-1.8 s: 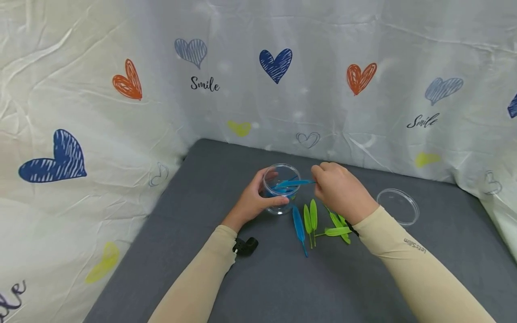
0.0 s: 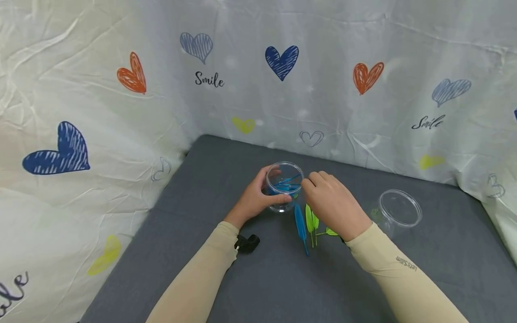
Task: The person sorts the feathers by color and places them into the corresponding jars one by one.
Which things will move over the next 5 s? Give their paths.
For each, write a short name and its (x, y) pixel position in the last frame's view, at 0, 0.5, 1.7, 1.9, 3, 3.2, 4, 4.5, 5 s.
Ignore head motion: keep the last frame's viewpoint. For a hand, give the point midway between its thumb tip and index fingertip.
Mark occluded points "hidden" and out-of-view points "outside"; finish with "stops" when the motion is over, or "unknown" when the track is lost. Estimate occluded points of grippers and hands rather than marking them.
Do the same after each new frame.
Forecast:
blue feather: (301, 224) (301, 224) (301, 224) (301, 224) (300, 228) (313, 219) (325, 189) (305, 181) (293, 178)
right hand: (292, 193) (296, 231) (294, 252) (294, 251) (304, 251) (318, 244) (340, 212) (327, 188) (307, 178)

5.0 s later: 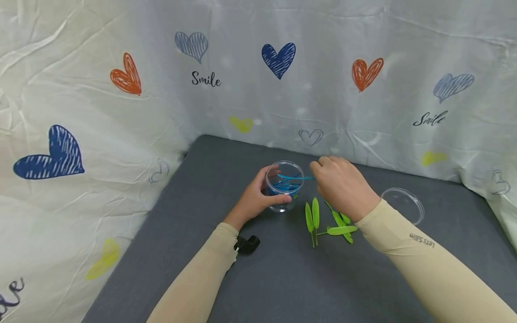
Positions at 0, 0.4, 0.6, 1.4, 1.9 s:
right hand: (306, 178) (293, 171) (285, 169) (271, 170) (334, 180)

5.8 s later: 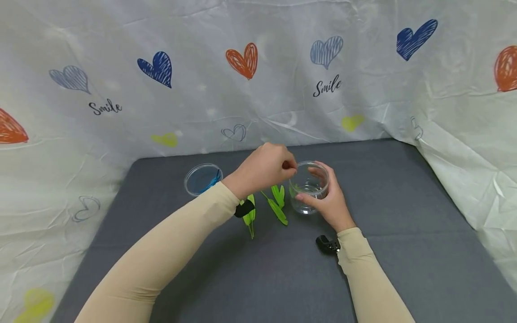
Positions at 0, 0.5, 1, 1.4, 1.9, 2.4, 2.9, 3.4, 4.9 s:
green feather: (276, 193) (276, 193) (276, 193) (277, 191) (279, 193) (275, 187) (268, 165) (298, 170) (305, 199)
left hand: (278, 172) (259, 162) (257, 168) (254, 173) (247, 181) (241, 172) (224, 159) (255, 160) (279, 172)
right hand: (290, 177) (291, 177) (291, 177) (291, 177) (291, 176) (290, 176) (289, 177) (290, 178) (300, 168)

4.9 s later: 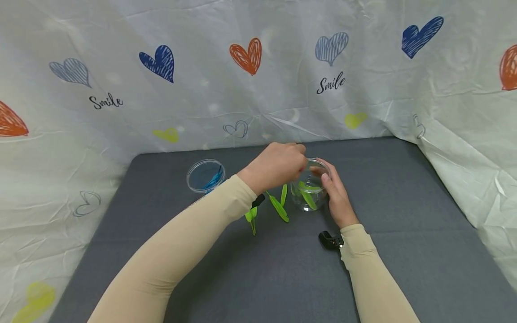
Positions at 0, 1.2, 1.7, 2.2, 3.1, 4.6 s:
green feather: (249, 216) hidden (242, 208) (245, 211) (292, 176) (302, 190)
left hand: (282, 170) (234, 219) (236, 224) (242, 221) (281, 164) (297, 171)

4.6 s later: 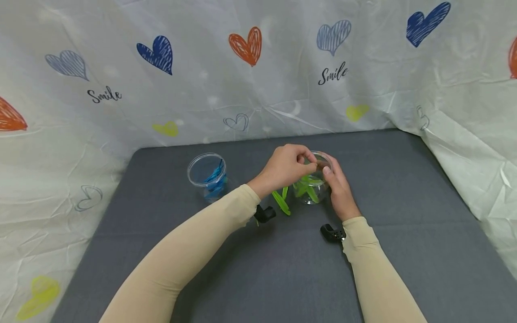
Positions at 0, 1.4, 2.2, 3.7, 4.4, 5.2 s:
green feather: hidden (251, 199) hidden (302, 163) (303, 167) (305, 177)
left hand: (298, 165) (241, 211) (241, 215) (288, 141) (296, 155) (295, 165)

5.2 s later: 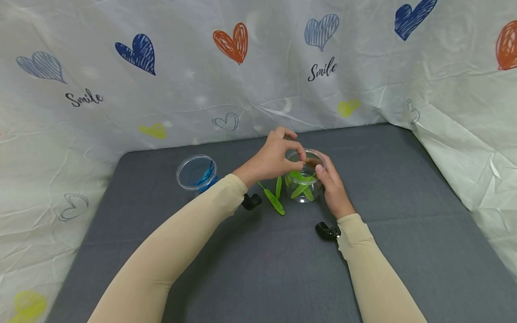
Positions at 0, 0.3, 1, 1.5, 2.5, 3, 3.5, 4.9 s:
green feather: (274, 202) (274, 202) (274, 202) (274, 202) (276, 200) (279, 199) (288, 191) (293, 151)
left hand: (287, 164) (288, 164) (262, 158) (246, 178) (243, 184) (243, 188) (249, 177) (251, 140)

